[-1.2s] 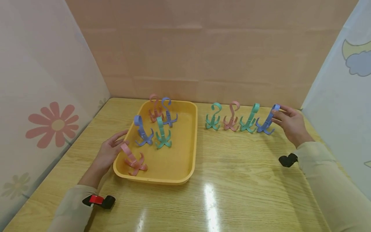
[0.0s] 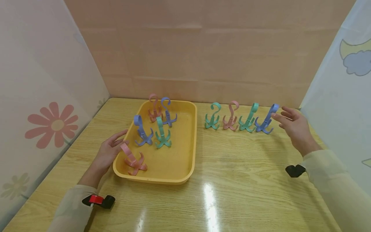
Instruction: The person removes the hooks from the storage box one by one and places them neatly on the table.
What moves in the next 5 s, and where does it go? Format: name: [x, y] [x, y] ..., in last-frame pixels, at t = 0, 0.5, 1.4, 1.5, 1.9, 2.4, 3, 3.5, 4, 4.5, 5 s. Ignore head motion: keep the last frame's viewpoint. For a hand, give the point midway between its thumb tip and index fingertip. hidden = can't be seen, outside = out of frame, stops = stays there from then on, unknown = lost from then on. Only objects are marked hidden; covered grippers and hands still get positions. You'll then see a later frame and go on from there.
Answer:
right hand: [283, 109] [265, 109] [207, 122] [201, 122] [179, 119] [168, 119] [158, 118] [161, 120] stops

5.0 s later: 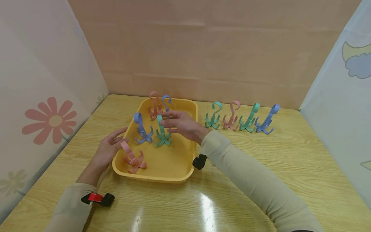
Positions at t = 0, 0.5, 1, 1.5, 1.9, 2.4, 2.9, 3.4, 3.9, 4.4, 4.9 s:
green plastic hook: [162, 132] [166, 129] [184, 125] [222, 126] [259, 131] [292, 133] [293, 126] [284, 124] [282, 124] stops
right hand: [163, 119] [166, 115] [189, 108] [233, 109] [276, 116] [312, 120] [312, 113] [301, 110] [300, 111] [300, 111] [306, 110]

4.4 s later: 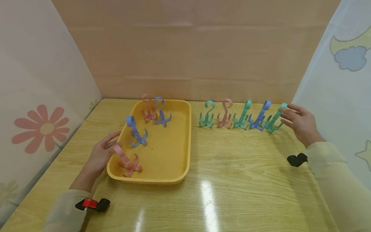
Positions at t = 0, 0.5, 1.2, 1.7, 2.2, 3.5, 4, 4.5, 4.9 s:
blue plastic hook: [162, 113] [162, 113] [162, 113] [162, 113] [162, 113] [157, 109] [157, 110] [160, 109] [182, 105]
right hand: [291, 107] [296, 105] [228, 109] [189, 105] [164, 99] [157, 99] [159, 100] [163, 95] [183, 90]

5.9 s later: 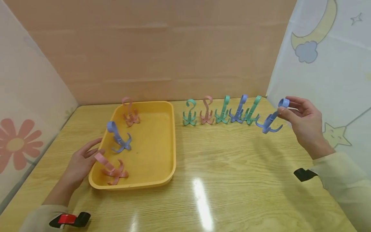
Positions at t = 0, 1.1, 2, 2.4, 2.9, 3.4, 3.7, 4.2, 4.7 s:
right hand: [287, 103] [281, 100] [272, 97] [227, 105] [167, 132] [115, 151] [99, 157] [94, 162] [99, 159]

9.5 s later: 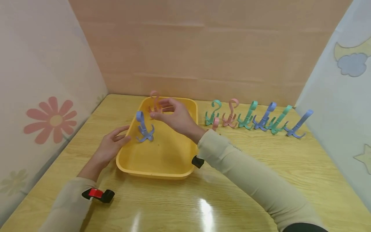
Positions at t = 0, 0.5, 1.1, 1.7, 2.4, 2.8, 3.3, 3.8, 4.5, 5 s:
blue plastic hook: [144, 129] [144, 129] [144, 129] [144, 129] [156, 122] [179, 114] [217, 122] [238, 131] [231, 135] [230, 136]
right hand: [155, 109] [142, 113] [139, 115] [139, 115] [151, 107] [179, 99] [225, 104] [247, 116] [239, 122] [239, 122]

